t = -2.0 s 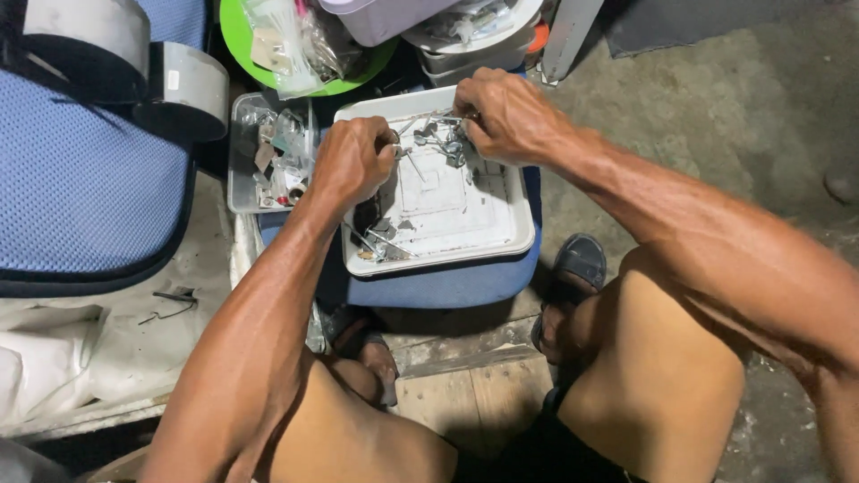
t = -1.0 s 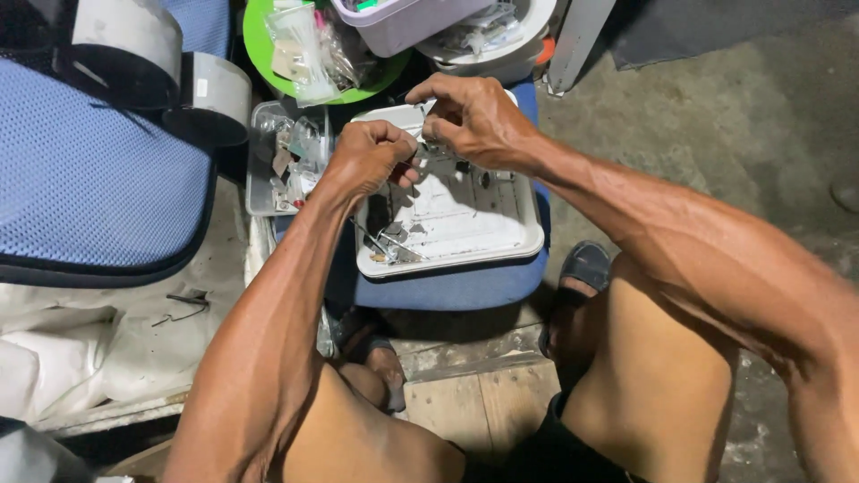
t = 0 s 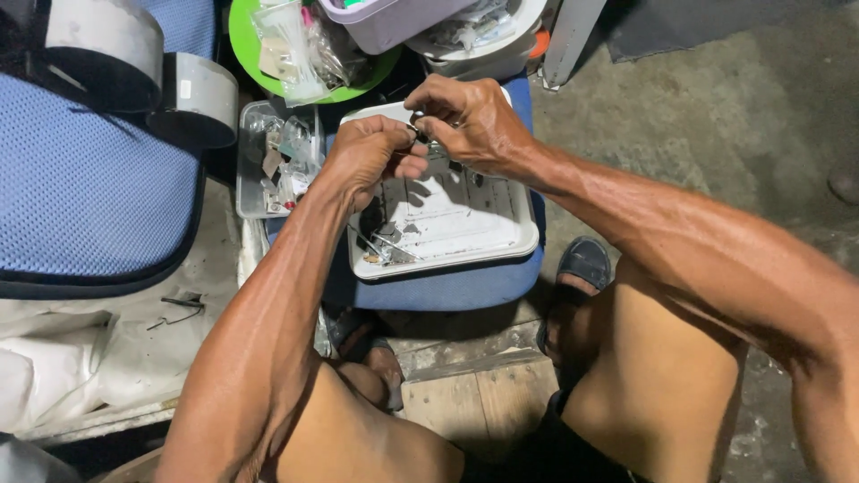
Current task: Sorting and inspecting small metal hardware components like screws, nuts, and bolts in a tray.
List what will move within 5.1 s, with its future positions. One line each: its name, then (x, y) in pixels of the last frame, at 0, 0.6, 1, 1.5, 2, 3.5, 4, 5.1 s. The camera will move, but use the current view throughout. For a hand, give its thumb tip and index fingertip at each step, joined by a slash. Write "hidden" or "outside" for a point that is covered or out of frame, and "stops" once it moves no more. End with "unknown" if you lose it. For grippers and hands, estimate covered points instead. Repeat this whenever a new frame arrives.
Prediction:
metal roofing nail: hidden hidden hidden (463, 141) (461, 146) (476, 198) hidden hidden
left hand: (411, 137)/(413, 137) (429, 131)/(419, 126) (424, 175)/(421, 177) (454, 164)/(460, 152) (444, 158)/(448, 179) (407, 168)/(413, 159) (419, 173)/(417, 167) (448, 168)/(437, 185)
right hand: (424, 116)/(410, 108) (424, 126)/(423, 110) (472, 142)/(478, 135) (480, 143)/(471, 137) (478, 142)/(473, 135) (495, 190)/(492, 195) (480, 169)/(464, 156) (467, 161)/(465, 144)

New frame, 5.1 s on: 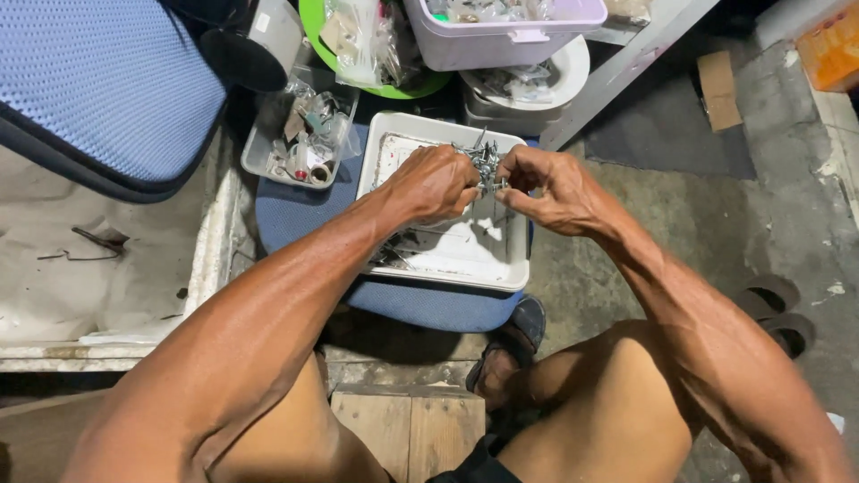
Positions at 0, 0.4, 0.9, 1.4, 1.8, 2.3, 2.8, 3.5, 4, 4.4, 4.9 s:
metal roofing nail: (494, 185) (493, 192) (497, 193) (492, 229) hidden hidden hidden hidden hidden hidden hidden
metal roofing nail: hidden hidden hidden hidden hidden hidden hidden hidden (489, 170) (517, 185) (493, 185)
left hand: (468, 195)/(453, 207) (479, 201)/(481, 200) (464, 205)/(472, 201) (430, 175)/(434, 166) (436, 186)/(433, 183) (472, 196)/(478, 179) (489, 200)/(504, 188) (440, 171)/(448, 167) (449, 180)/(460, 165) (487, 186)/(495, 181) (474, 192)/(473, 193)
right hand: (500, 194)/(503, 179) (499, 200)/(506, 199) (503, 200)/(506, 200) (509, 236)/(498, 229) (508, 197)/(506, 184) (506, 199)/(504, 190) (495, 215)/(493, 210) (508, 195)/(502, 190) (493, 178)/(497, 181) (527, 181)/(519, 181) (497, 190)/(494, 180)

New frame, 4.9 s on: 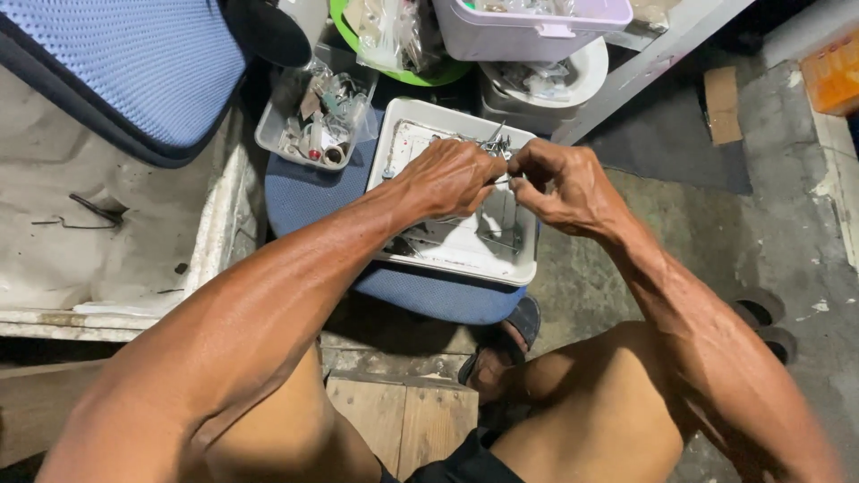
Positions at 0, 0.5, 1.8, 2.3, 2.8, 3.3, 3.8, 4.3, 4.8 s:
metal roofing nail: hidden hidden hidden (517, 150) (511, 156) (503, 181) (501, 180) (514, 222) hidden
left hand: (489, 185)/(487, 186) (499, 190)/(512, 171) (452, 167)/(442, 167) (459, 167)/(455, 160) (493, 163)/(495, 173) (489, 188)/(484, 195) (512, 188)/(510, 176) (459, 176)/(454, 163) (452, 160)/(449, 157)
right hand: (514, 185)/(511, 174) (509, 185)/(503, 177) (496, 168)/(491, 152) (521, 159)/(520, 145) (524, 157)/(519, 145) (503, 185)/(507, 177) (510, 177)/(514, 172) (518, 219)/(519, 220) (479, 177)/(481, 164)

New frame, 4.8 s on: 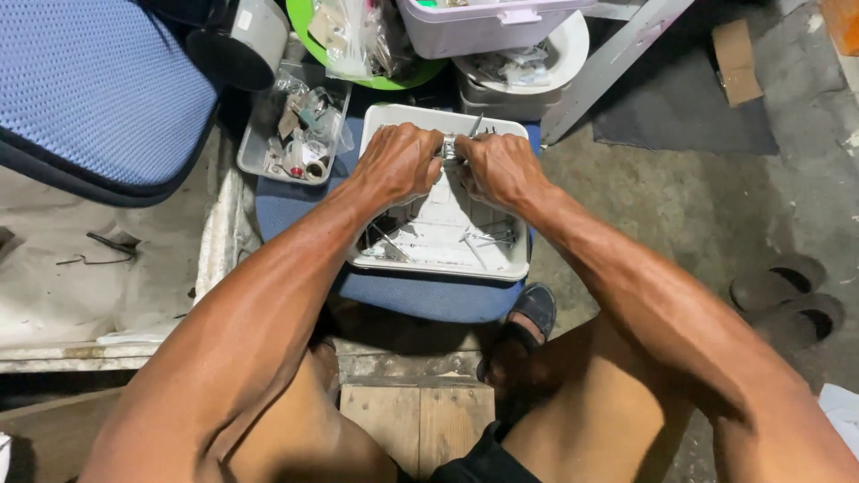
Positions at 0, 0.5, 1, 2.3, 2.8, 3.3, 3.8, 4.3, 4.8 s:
metal roofing nail: hidden hidden hidden (452, 157) (478, 172) (504, 200) hidden hidden hidden
left hand: (434, 160)/(432, 158) (464, 172)/(467, 171) (474, 165)/(475, 171) (445, 166)/(447, 156) (468, 178)/(464, 185) (453, 203)/(456, 194) (437, 173)/(437, 163) (473, 176)/(482, 169) (465, 173)/(456, 187)
right hand: (468, 174)/(468, 160) (495, 159)/(487, 147) (484, 165)/(480, 160) (462, 176)/(459, 161) (486, 176)/(481, 173) (508, 199)/(512, 204) (491, 173)/(489, 156) (509, 168)/(502, 166) (492, 169)/(486, 157)

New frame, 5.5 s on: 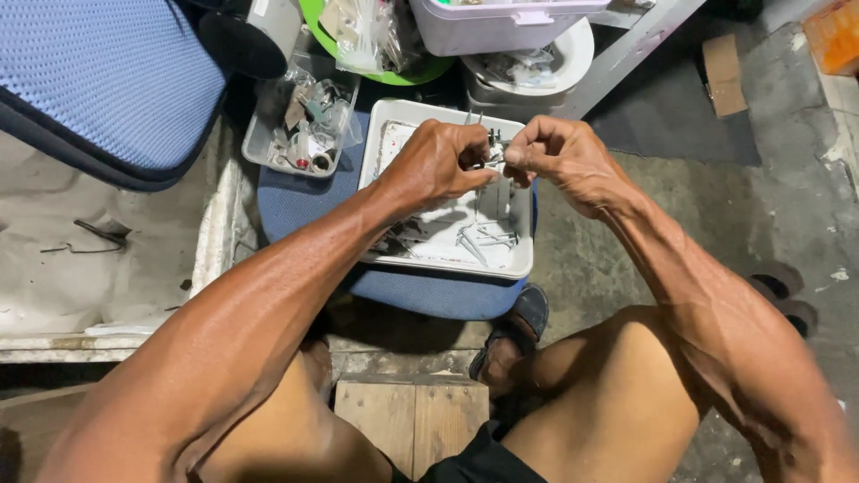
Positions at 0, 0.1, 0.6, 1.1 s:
metal roofing nail: (501, 160) (511, 176) hidden hidden
metal roofing nail: hidden hidden (482, 143) (500, 183)
left hand: (489, 174)/(485, 164) (473, 163)/(471, 154) (465, 148)/(479, 99) (479, 177)/(487, 174)
right hand: (500, 155)/(507, 153) (505, 170)/(515, 165) (501, 170)/(493, 159) (518, 184)/(514, 182)

